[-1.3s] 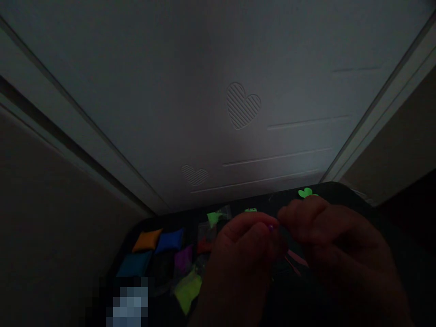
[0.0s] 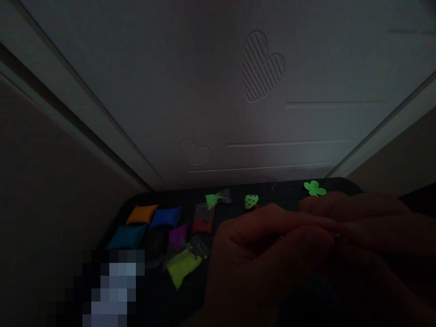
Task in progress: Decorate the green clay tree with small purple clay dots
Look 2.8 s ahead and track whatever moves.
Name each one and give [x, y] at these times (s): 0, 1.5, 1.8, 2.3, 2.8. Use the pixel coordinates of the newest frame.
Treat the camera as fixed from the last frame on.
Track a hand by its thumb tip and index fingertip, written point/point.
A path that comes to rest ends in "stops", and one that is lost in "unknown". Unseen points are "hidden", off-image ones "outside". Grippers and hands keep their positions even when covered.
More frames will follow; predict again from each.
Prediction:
small purple clay dot: hidden [335, 230] [331, 228] [321, 221] [272, 191]
left hand: [325, 229]/[329, 226] [329, 226]/[333, 224] [323, 228]/[324, 228] [311, 220]/[322, 220] [258, 193]/[271, 193]

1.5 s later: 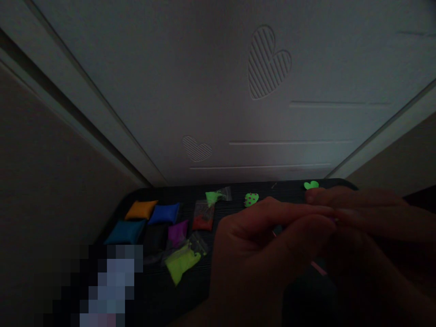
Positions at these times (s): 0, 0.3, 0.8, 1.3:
small purple clay dot: [334, 220] [330, 218] [321, 213] [274, 184]
left hand: [329, 216]/[333, 214] [323, 218]/[324, 217] [311, 211]/[322, 212] [260, 185]/[273, 186]
right hand: [337, 239]/[339, 220] [337, 233]/[333, 216] [342, 232]/[337, 210] [322, 231]/[315, 218]

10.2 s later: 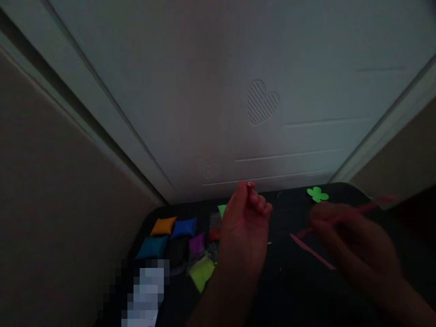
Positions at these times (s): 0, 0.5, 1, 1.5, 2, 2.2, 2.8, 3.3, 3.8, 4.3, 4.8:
small purple clay dot: [249, 185] [262, 187] [261, 187] [261, 186] [287, 199] [291, 201] [294, 199] [296, 203] [302, 205] [317, 186] [313, 183]
thin pink sculpting tool: hidden [339, 200] [293, 216] [292, 220] stops
left hand: [240, 185]/[251, 188] [256, 187]/[264, 185] [258, 189]/[265, 185] [258, 188]/[266, 185] [280, 200]/[290, 197] [283, 202]/[292, 199] [283, 201]/[296, 200] [288, 203]/[296, 201] [282, 202]/[299, 205] [248, 189]/[245, 186] [272, 222]/[263, 189]

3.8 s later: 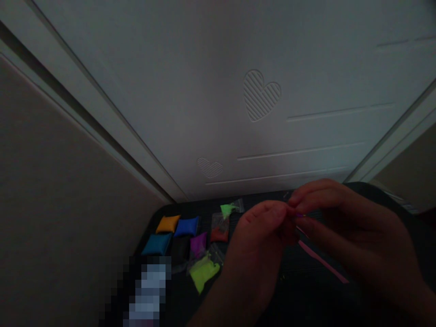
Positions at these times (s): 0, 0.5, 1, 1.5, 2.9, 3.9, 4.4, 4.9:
green clay tree with brown trunk: hidden [266, 209] [266, 209] [270, 205] [292, 199] [327, 229] [321, 225] hidden
small purple clay dot: [298, 214] [319, 191] [316, 187] [320, 185] hidden [339, 218] stops
left hand: [276, 208]/[295, 214] [247, 190]/[244, 187] [276, 225]/[266, 189] [271, 212]/[268, 186] [294, 229]/[316, 192] [296, 246]/[329, 224] [316, 257]/[338, 223] unknown
right hand: [300, 223]/[300, 217] [321, 199]/[319, 188] [319, 197]/[318, 186] [321, 194]/[320, 184] [319, 229]/[312, 207] [344, 231]/[338, 219] [347, 234]/[337, 219] [347, 233]/[343, 223]

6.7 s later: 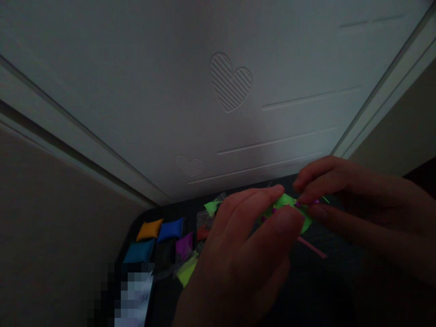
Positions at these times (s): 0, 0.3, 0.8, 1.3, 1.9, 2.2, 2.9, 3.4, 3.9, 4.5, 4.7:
small purple clay dot: [298, 205] [294, 202] [295, 202] [294, 201] [284, 204] [283, 203] [284, 199] [284, 200] [283, 195] [298, 204] [299, 204]
right hand: [316, 221]/[309, 208] [311, 221]/[304, 207] [308, 214]/[304, 205] [308, 216]/[303, 206] [297, 236]/[282, 201] [293, 223]/[281, 197] [289, 210]/[283, 192] [292, 210]/[283, 194] [316, 222]/[303, 195] [307, 214]/[302, 202] [311, 215]/[304, 204]

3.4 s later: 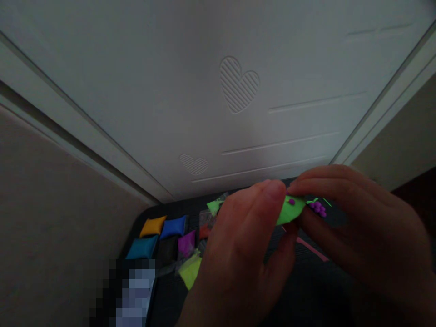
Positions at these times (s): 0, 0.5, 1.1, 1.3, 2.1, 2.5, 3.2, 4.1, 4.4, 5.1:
green clay tree with brown trunk: [290, 209] [288, 204] [290, 210] [290, 210] [289, 208] [289, 207] [275, 205] [262, 186] [262, 196] [262, 201]
small purple clay dot: [292, 202] [291, 197] [305, 206] [305, 206] [304, 203] [304, 203] [280, 194] hidden hidden hidden
left hand: [284, 238]/[283, 189] [273, 234]/[272, 191] [275, 228]/[282, 197] [280, 227]/[292, 198] [286, 233]/[308, 215] [286, 235]/[324, 234] [272, 229]/[261, 188] [238, 205]/[204, 159] [236, 197]/[215, 164] [239, 199]/[227, 171]
right hand: [298, 211]/[290, 195] [322, 224]/[312, 197] [314, 216]/[310, 204] [318, 217]/[312, 206] [317, 217]/[312, 205] [314, 215]/[312, 208] [323, 211]/[322, 201] [283, 204]/[278, 182] [284, 218]/[277, 185] [278, 221]/[267, 197]

